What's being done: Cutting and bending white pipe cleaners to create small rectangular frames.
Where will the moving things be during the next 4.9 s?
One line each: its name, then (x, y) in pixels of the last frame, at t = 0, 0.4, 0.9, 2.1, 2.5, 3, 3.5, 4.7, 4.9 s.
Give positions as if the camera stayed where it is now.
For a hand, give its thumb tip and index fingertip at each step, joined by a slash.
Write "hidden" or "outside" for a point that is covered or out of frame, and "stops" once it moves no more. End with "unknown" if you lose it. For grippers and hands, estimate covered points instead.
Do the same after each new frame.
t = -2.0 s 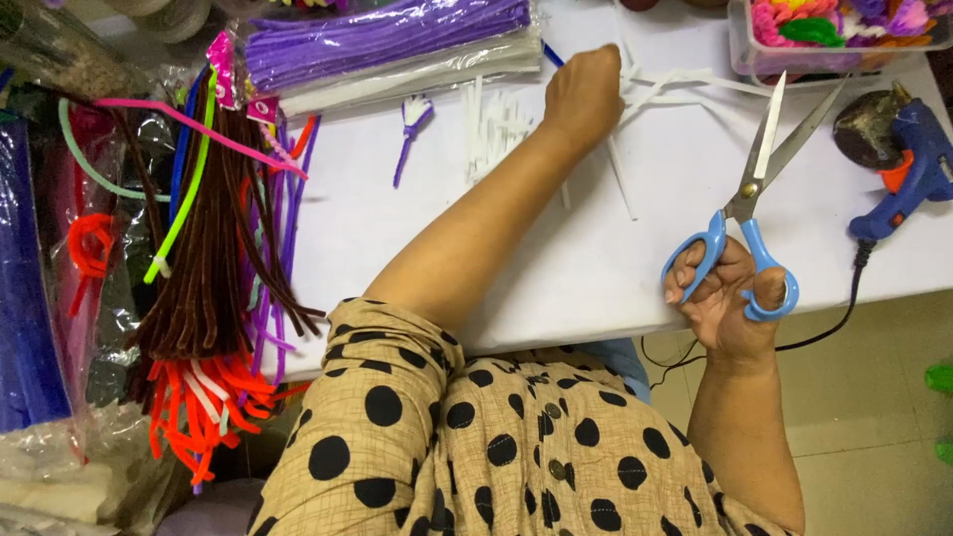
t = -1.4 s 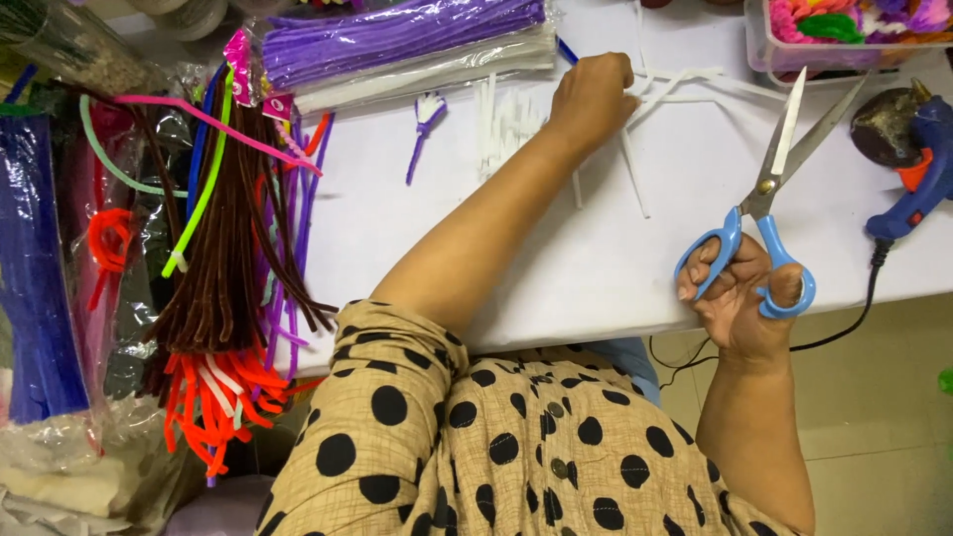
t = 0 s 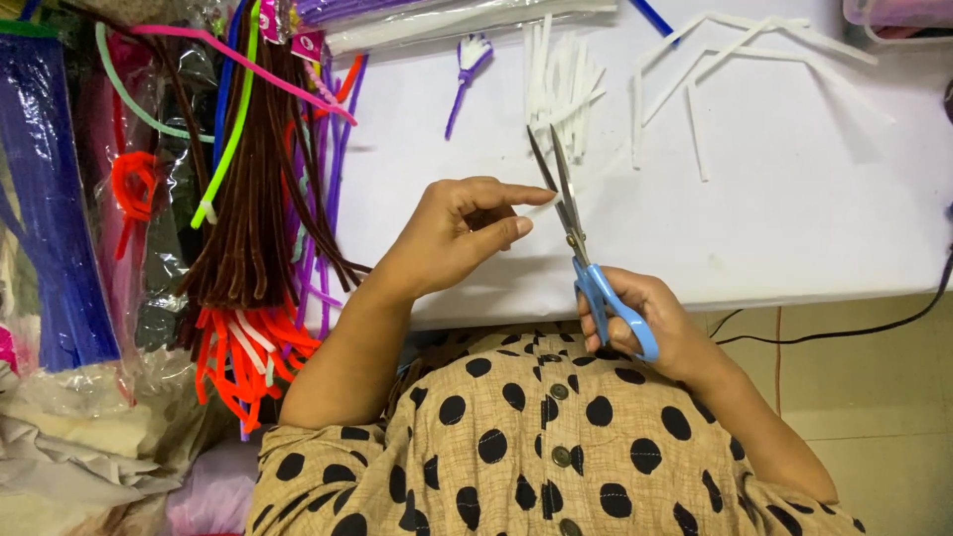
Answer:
blue-handled scissors: (576, 243) (597, 252) (610, 249) (559, 258) (556, 256) (717, 226) (805, 187) stops
white pipe cleaner: (578, 186) (605, 210) (576, 221) (573, 210) (588, 214) (607, 206) hidden hidden hidden
white pipe cleaner: (677, 36) (677, 36) (677, 36) (677, 36) (677, 36) (677, 36) (677, 36) (677, 36) (712, 16)
left hand: (526, 225)/(546, 198) (546, 236)/(569, 217) (488, 249)/(494, 227) (535, 230)/(533, 224) (532, 236)/(535, 230) (583, 208)/(575, 206) (580, 203)/(616, 192) (647, 52)/(625, 29) (609, 39)/(632, 34)
right hand: (605, 328)/(577, 312) (624, 334)/(605, 327) (635, 306)/(615, 326) (591, 330)/(571, 332) (581, 319)/(591, 335) (762, 319)/(678, 294) (816, 273)/(743, 249) stops

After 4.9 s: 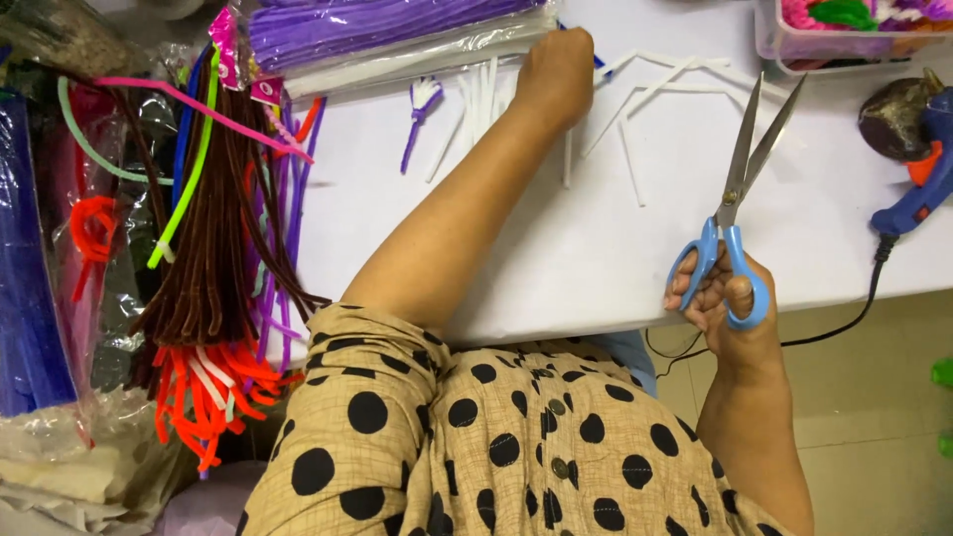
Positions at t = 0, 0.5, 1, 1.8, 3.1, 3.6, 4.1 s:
blue-handled scissors: (728, 207) (725, 206) (717, 181) (702, 190) (684, 160) (722, 207) (703, 229)
white pipe cleaner: (615, 65) (600, 10) (538, 26) (479, 101) (476, 113) (442, 111) (429, 118)
left hand: (554, 78)/(575, 72) (575, 20)/(578, 30) (471, 96)/(469, 107) (428, 169)/(428, 168) (415, 169)/(413, 171) (395, 167)/(397, 172) (384, 175)/(386, 180)
right hand: (740, 285)/(685, 266) (735, 281)/(683, 262) (701, 249)/(749, 229) (559, 143)/(583, 104) (709, 237)/(751, 201) (715, 278)/(761, 249) (732, 293)/(740, 276)

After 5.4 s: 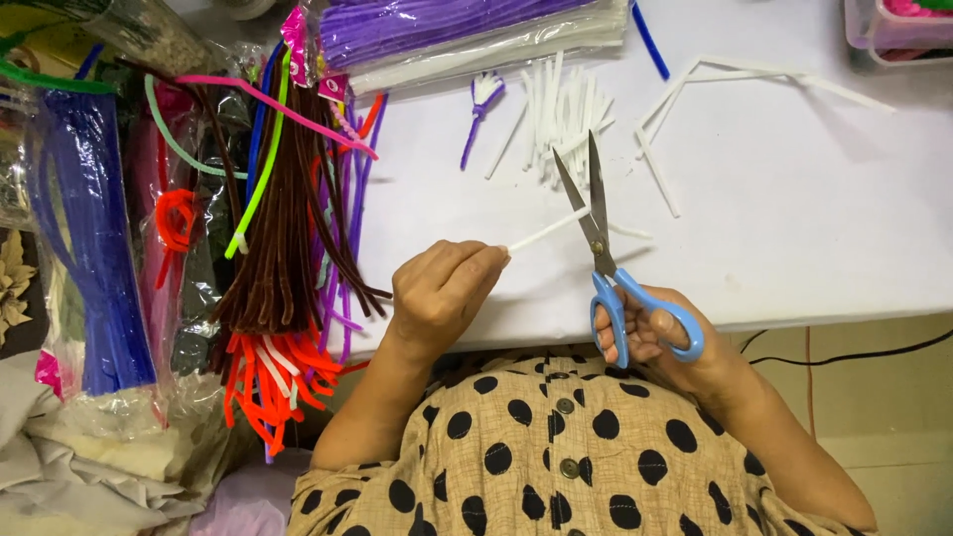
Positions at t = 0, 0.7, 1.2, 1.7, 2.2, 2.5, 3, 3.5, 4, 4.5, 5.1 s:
blue-handled scissors: (602, 253) (618, 255) (604, 256) (566, 292) (563, 282) (564, 277) (736, 236) (846, 192) stops
white pipe cleaner: (569, 219) (584, 227) (553, 248) (551, 215) (571, 242) (562, 253) (554, 236) (560, 230) (555, 244) hidden hidden
short white pipe cleaner piece: hidden hidden hidden (603, 229) (603, 229) (603, 229) (603, 229) (603, 229) (603, 229) (640, 221) hidden
left hand: (501, 249)/(501, 256) (504, 259)/(503, 256) (479, 269)/(474, 268) (504, 235)/(493, 233) (546, 259)/(538, 256) (547, 255)/(543, 253) (518, 220)/(522, 210) (532, 216)/(529, 220) (526, 237)/(536, 249) (612, 246)/(610, 231) (515, 126)/(513, 90)
right hand: (657, 313)/(600, 323) (652, 314)/(619, 328) (637, 309)/(616, 333) (599, 363)/(584, 360) (596, 359)/(583, 358) (594, 342)/(602, 357) (813, 314)/(710, 305) (918, 271)/(784, 263) (911, 264)/(782, 262) stops

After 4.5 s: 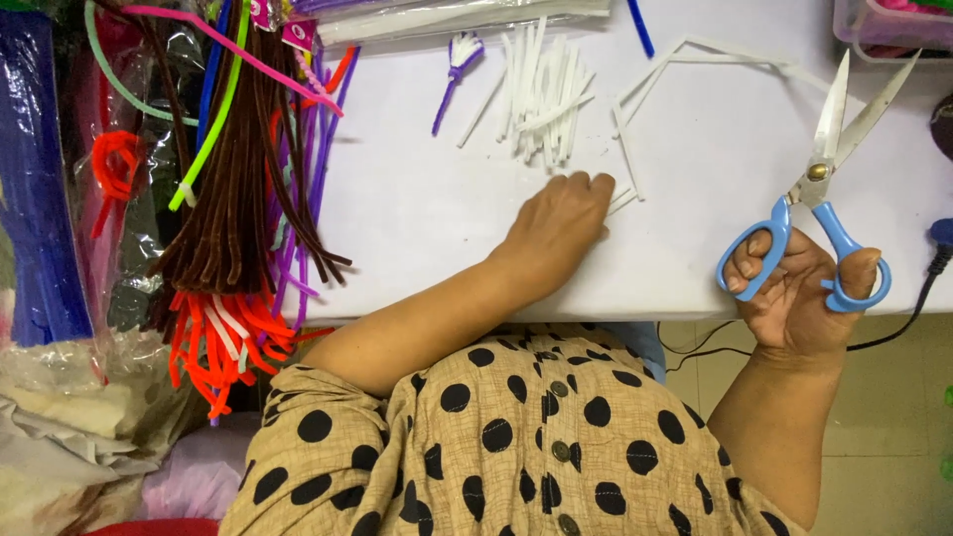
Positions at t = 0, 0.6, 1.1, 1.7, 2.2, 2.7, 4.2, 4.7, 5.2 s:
blue-handled scissors: (813, 182) (815, 181) (815, 181) (810, 182) (636, 212) (587, 196) (521, 256) (506, 259) (509, 256)
white pipe cleaner: (686, 40) (686, 40) (686, 40) (691, 42) (646, 71) (553, 154) (409, 182) (509, 209) (516, 232)
left hand: (589, 226)/(588, 210) (498, 91)/(499, 52) (536, 66)/(527, 25) (631, 78)/(634, 59) (572, 110)/(569, 114) (509, 181)/(510, 176) (383, 222)/(373, 220) (481, 230)/(474, 225) (483, 237)/(485, 235)
right hand: (875, 258)/(757, 252) (877, 256)/(755, 249) (872, 257)/(753, 250) (868, 254)/(750, 250) (661, 299)/(612, 282) (608, 277)/(576, 274) (550, 324)/(523, 334) (529, 336)/(519, 332) (536, 325)/(544, 341)

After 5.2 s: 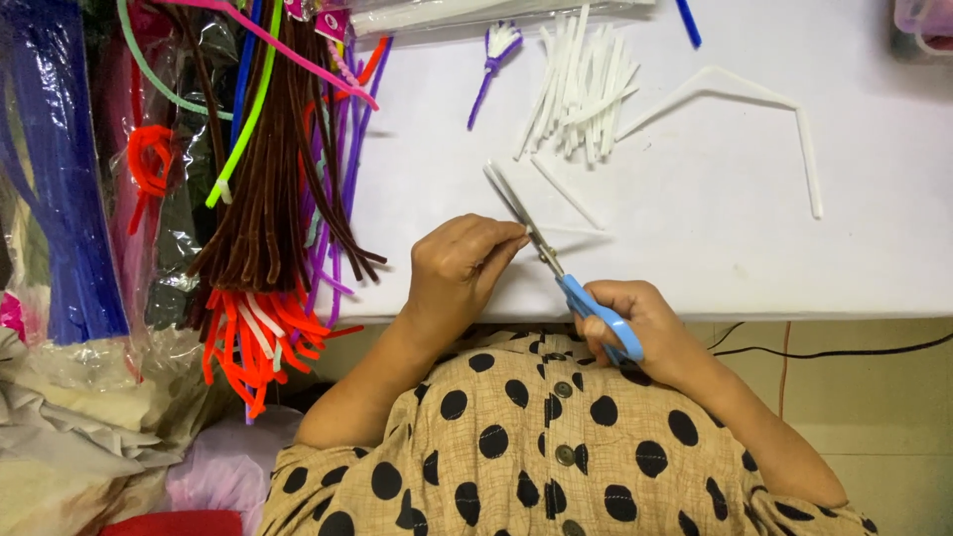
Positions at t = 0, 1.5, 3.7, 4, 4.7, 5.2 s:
blue-handled scissors: (546, 253) (822, 179) (822, 178) (824, 178) (830, 184) (680, 229)
white pipe cleaner: (742, 83) (742, 83) (742, 83) (742, 83) (733, 88) (666, 128)
left hand: (524, 234)/(526, 232) (555, 207)/(580, 202) unknown
right hand: (577, 326)/(581, 341) (866, 268)/(750, 248) (864, 264)/(749, 246) (864, 268)/(751, 246) (868, 271)/(755, 253) (726, 312)/(643, 299)

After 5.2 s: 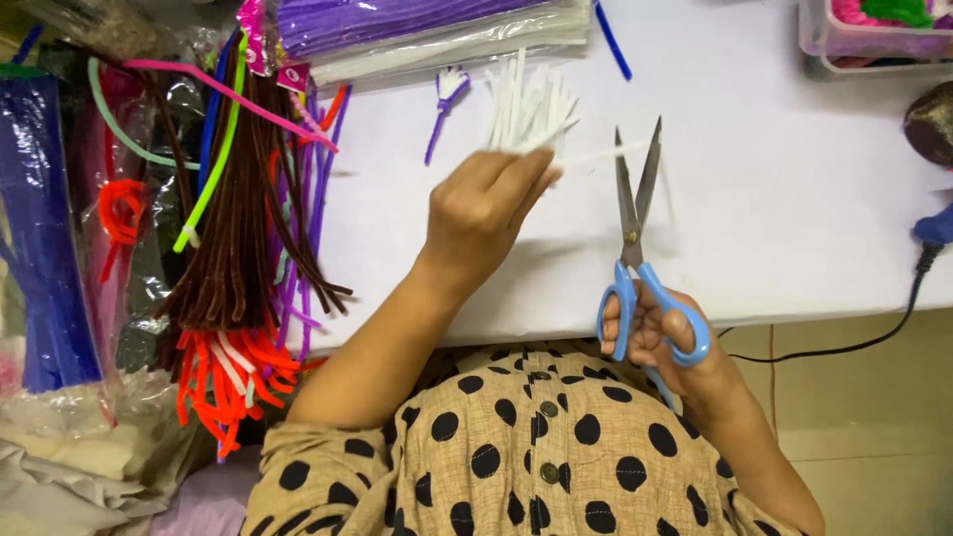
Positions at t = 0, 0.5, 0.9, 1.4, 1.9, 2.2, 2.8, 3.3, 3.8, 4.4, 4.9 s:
blue-handled scissors: (631, 244) (589, 236) (586, 237) (595, 238) (591, 242) (567, 264) (533, 270) (546, 269) (704, 231) (801, 158) (784, 160)
white pipe cleaner: (603, 153) (543, 201) (541, 210) (536, 214) (523, 222) (490, 183) (557, 227) (559, 231) (660, 221) stops
left hand: (558, 166)/(548, 153) (496, 227)/(490, 216) (494, 231)/(492, 222) (491, 241)/(482, 231) (473, 243)/(467, 238) (463, 219)/(453, 213) (521, 247)/(516, 238) (529, 252)/(527, 245) (481, 235)/(479, 220) (489, 119)/(484, 101) (506, 97)/(492, 90)
right hand: (676, 320)/(606, 312) (619, 309)/(576, 309) (617, 309)/(576, 309) (623, 302)/(588, 314) (616, 294)/(592, 318) (608, 331)/(560, 329) (570, 350)/(547, 348) (580, 339)/(571, 351) (697, 303)/(686, 278) (787, 226)/(848, 194) (622, 231)/(687, 219)

